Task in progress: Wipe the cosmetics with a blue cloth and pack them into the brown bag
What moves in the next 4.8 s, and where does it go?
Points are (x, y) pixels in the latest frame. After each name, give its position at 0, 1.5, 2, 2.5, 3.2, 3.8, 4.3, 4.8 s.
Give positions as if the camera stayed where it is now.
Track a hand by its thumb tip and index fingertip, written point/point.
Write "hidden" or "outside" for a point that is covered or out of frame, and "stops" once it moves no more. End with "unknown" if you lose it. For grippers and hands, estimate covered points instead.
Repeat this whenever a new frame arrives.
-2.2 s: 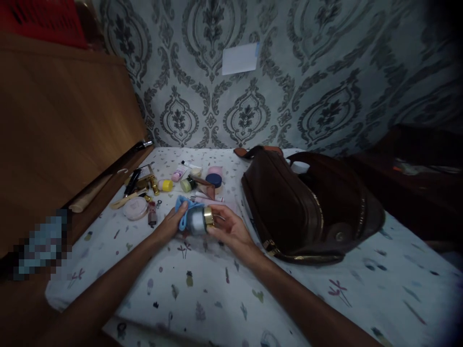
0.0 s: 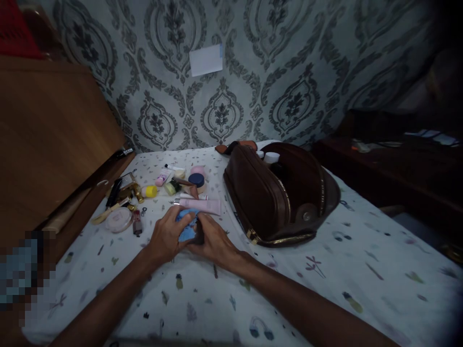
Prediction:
blue cloth: (187, 227) (176, 220) (186, 195) (237, 177) (272, 211) (271, 213) stops
glass jar with gold lid: (195, 231) (192, 229) (205, 222) (366, 157) (298, 172) (285, 183) (277, 190) (298, 191)
left hand: (193, 228)/(194, 217) (180, 210)/(185, 208) (198, 192)/(197, 195) (248, 156)/(248, 159) (289, 210)/(293, 202) (284, 215)/(293, 202) (285, 214)/(294, 202) (284, 219)/(293, 201)
right hand: (187, 242)/(190, 226) (186, 245)/(187, 218) (197, 238)/(201, 199) (278, 185)/(300, 139) (276, 191)/(280, 169) unknown

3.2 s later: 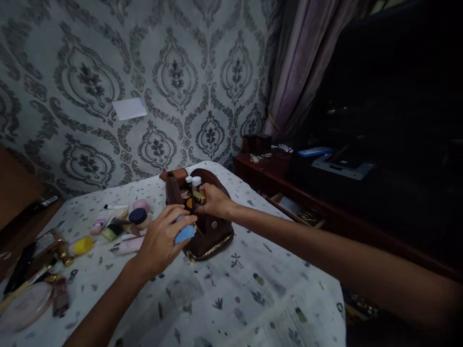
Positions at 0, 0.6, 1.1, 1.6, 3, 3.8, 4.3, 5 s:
glass jar with gold lid: (199, 196) (197, 204) (196, 209) stops

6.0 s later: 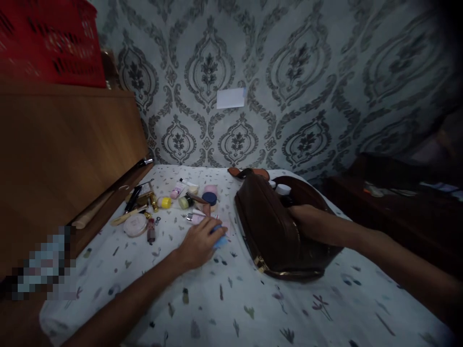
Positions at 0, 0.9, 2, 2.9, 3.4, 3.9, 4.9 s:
blue cloth: (219, 237) (195, 216) (192, 220) (183, 223) (184, 223) (155, 195) (177, 211)
pink tube with silver cap: (199, 219) (206, 222) (206, 224) (202, 232) (200, 231) (206, 228) (204, 228)
brownish cosmetic tube: (202, 205) (202, 205) (205, 212) stops
left hand: (215, 239)/(226, 230) (194, 215)/(199, 209) (197, 223)/(198, 216) (191, 230)/(194, 223) (197, 228)/(195, 225) (158, 196)/(157, 185) (178, 213)/(179, 205)
right hand: (290, 216)/(282, 220) (218, 233)/(213, 220) (217, 228)/(215, 224) (209, 239)/(204, 225) (208, 243)/(204, 225) (214, 239)/(209, 221) (213, 236)/(210, 219)

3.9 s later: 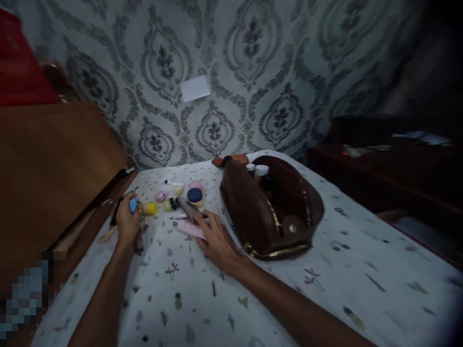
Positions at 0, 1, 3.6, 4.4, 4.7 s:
blue cloth: (133, 205) (160, 216) (170, 235) (188, 239) (184, 233)
small jar with yellow lid: (150, 208) hidden (179, 241) (198, 236) (196, 228)
pink tube with silver cap: (190, 227) (186, 228) (199, 229) stops
left hand: (136, 205)/(134, 195) (161, 218)/(161, 210) (178, 241)/(179, 233) (198, 242)/(195, 232) (193, 229)/(193, 224)
right hand: (199, 237)/(191, 219) (197, 234)/(191, 217) (183, 262)/(181, 241) (189, 251)/(187, 221) (184, 246)/(184, 231)

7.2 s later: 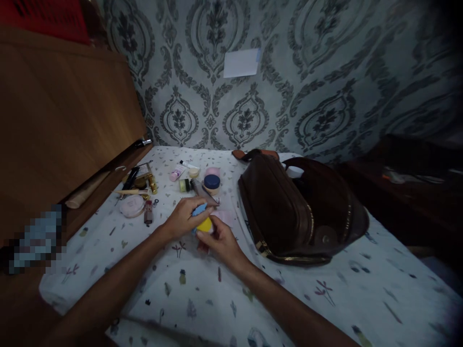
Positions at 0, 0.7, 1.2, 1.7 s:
blue cloth: (199, 209) (197, 217) (226, 215) (272, 213)
small jar with yellow lid: (205, 226) (212, 217) (206, 225) (338, 193)
left hand: (212, 208)/(208, 216) (205, 193)/(212, 201) unknown
right hand: (196, 230)/(197, 221) (203, 225)/(210, 208) (202, 235)/(201, 213) (326, 209)/(336, 172)

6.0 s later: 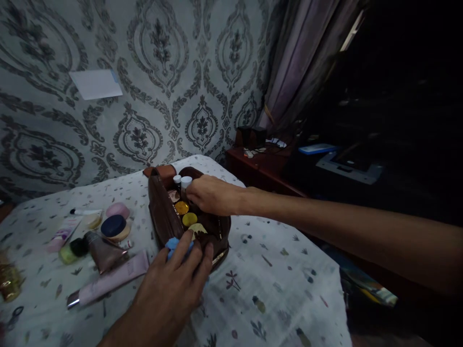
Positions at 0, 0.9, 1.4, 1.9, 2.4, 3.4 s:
blue cloth: (176, 247) (182, 252) (166, 304) (81, 291) (84, 291) (65, 306)
pink tube with silver cap: (111, 280) (111, 280) (111, 280) (111, 280) (104, 285) (97, 290)
left hand: (193, 270)/(212, 248) (193, 282)/(209, 258) (160, 305)/(178, 280) (83, 285)/(90, 271) (88, 284)/(91, 284) (69, 283)/(75, 289)
right hand: (192, 197)/(195, 203) (184, 216)/(180, 214) (179, 220)/(179, 225) unknown

